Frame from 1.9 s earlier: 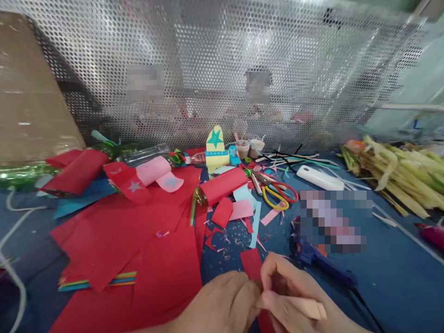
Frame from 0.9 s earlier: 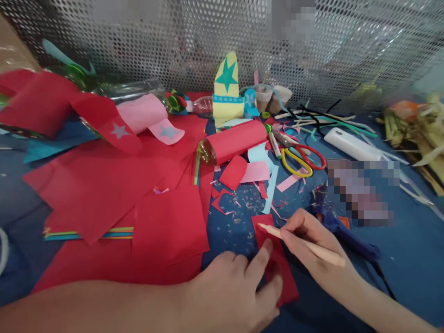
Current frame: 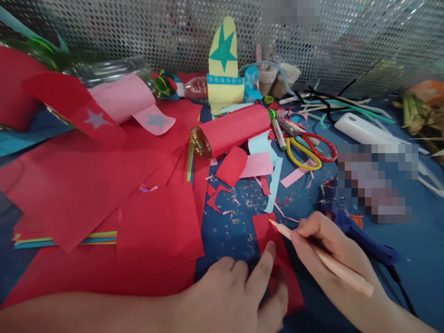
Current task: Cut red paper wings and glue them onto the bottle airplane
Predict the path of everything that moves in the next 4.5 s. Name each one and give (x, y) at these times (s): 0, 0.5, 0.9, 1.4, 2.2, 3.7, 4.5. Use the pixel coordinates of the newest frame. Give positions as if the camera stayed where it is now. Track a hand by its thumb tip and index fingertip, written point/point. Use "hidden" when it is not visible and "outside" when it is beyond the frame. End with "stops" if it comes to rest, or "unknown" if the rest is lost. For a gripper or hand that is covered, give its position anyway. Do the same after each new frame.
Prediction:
peach marker: (322, 258) (342, 262) (362, 290) (333, 302) (308, 293) hidden hidden
clear marker cap: hidden hidden (247, 253) (256, 259) (247, 252) hidden hidden
left hand: (276, 308)/(276, 280) (275, 317)/(278, 280) (246, 259)/(267, 259) (246, 263)/(268, 260) (234, 268)/(260, 234) (259, 269)/(274, 246) (280, 286)/(272, 291)
right hand: (293, 234)/(304, 251) (309, 233)/(315, 249) (356, 274)/(348, 280) (304, 284)/(322, 304) (308, 304)/(303, 305) (299, 78)/(294, 75) (273, 270)/(294, 280)

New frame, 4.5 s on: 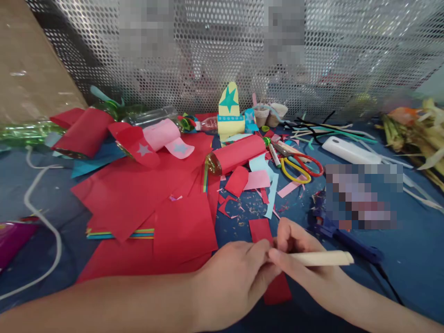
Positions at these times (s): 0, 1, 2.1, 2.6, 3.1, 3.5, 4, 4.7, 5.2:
red paper strip: (271, 268) (271, 268) (271, 268) (272, 256) (272, 249) (269, 243) stops
cream marker: (312, 259) (291, 233) (296, 237) (300, 227) (301, 224) (316, 235) (306, 224) (301, 241) (292, 236)
clear marker cap: hidden hidden hidden hidden hidden hidden (250, 240) (259, 244) (261, 250)
left hand: (275, 264)/(271, 273) (275, 294)/(272, 289) (272, 288)/(276, 280) (275, 291)/(279, 289) (273, 285)/(272, 278) (266, 267)/(260, 284) (245, 246)/(261, 244) (254, 247)/(267, 249) (259, 249)/(264, 255)
right hand: (268, 248)/(285, 257) (276, 228)/(284, 241) (285, 233)/(293, 245) (304, 228)/(304, 239) (299, 224)/(297, 228) (302, 228)/(313, 258) (334, 235)/(312, 248) (291, 239)/(303, 256) (300, 234)/(297, 255)

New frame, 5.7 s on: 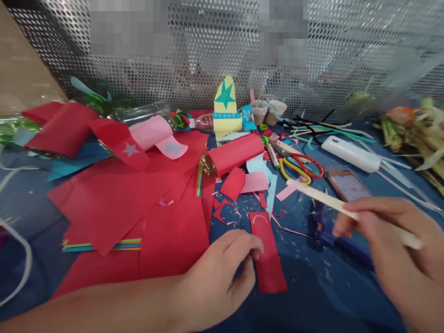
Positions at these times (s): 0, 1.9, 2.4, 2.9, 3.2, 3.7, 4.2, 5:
cream marker: (352, 213) (291, 176) stops
scissors with red and yellow handles: (293, 162) (292, 147) (319, 115) (340, 112) (361, 108) (291, 221) (288, 221) (294, 204)
left hand: (246, 259)/(262, 266) (253, 265)/(262, 279) (255, 258)/(263, 267) (254, 259)/(259, 269) (252, 259)/(260, 269) (251, 256)/(256, 265) (251, 250)/(259, 260) (247, 238)/(258, 254)
right hand: (355, 215)/(340, 217) (293, 156)/(299, 159) (312, 130)/(319, 124) unknown

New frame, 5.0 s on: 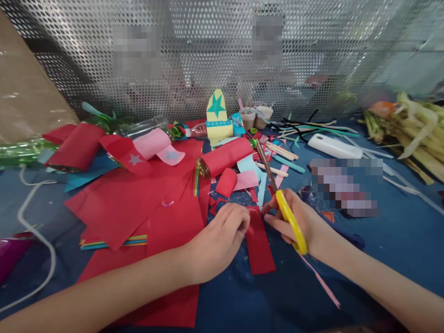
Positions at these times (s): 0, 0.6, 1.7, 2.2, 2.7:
red paper strip: (258, 241) (258, 241) (237, 211) (236, 216) (240, 222)
scissors with red and yellow handles: (279, 196) (257, 196) hidden (277, 229) (277, 228)
left hand: (237, 226)/(245, 237) (247, 214)/(252, 220) (246, 200)/(248, 205) (243, 194)/(251, 213) (252, 204)/(242, 237)

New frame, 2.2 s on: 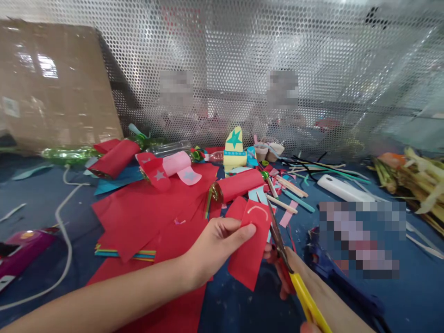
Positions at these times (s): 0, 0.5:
left hand: (260, 225)/(264, 244) (268, 236)/(255, 267)
right hand: (267, 298)/(260, 248) (275, 327)/(270, 247)

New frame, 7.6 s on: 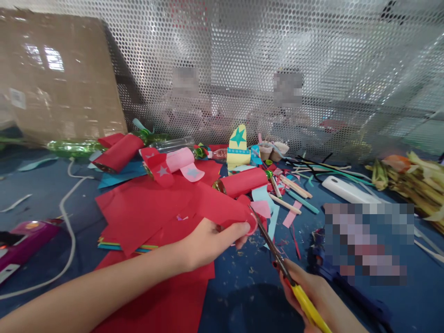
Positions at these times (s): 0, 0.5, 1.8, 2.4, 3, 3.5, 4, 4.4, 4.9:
red paper strip: (226, 210) (224, 208) (227, 213) (239, 239) (247, 240) (256, 252) (258, 262) (274, 259) (266, 262)
scissors with red and yellow handles: (286, 272) hidden (284, 272) (288, 255) (284, 189) (284, 188) (289, 190) stops
left hand: (253, 222)/(241, 244) (252, 220)/(241, 243) (250, 227)/(239, 245) (260, 247)/(262, 253) (255, 257)/(264, 236) (253, 241)/(264, 229) (258, 293)/(263, 225) (259, 288)/(269, 231) (257, 241)/(258, 226)

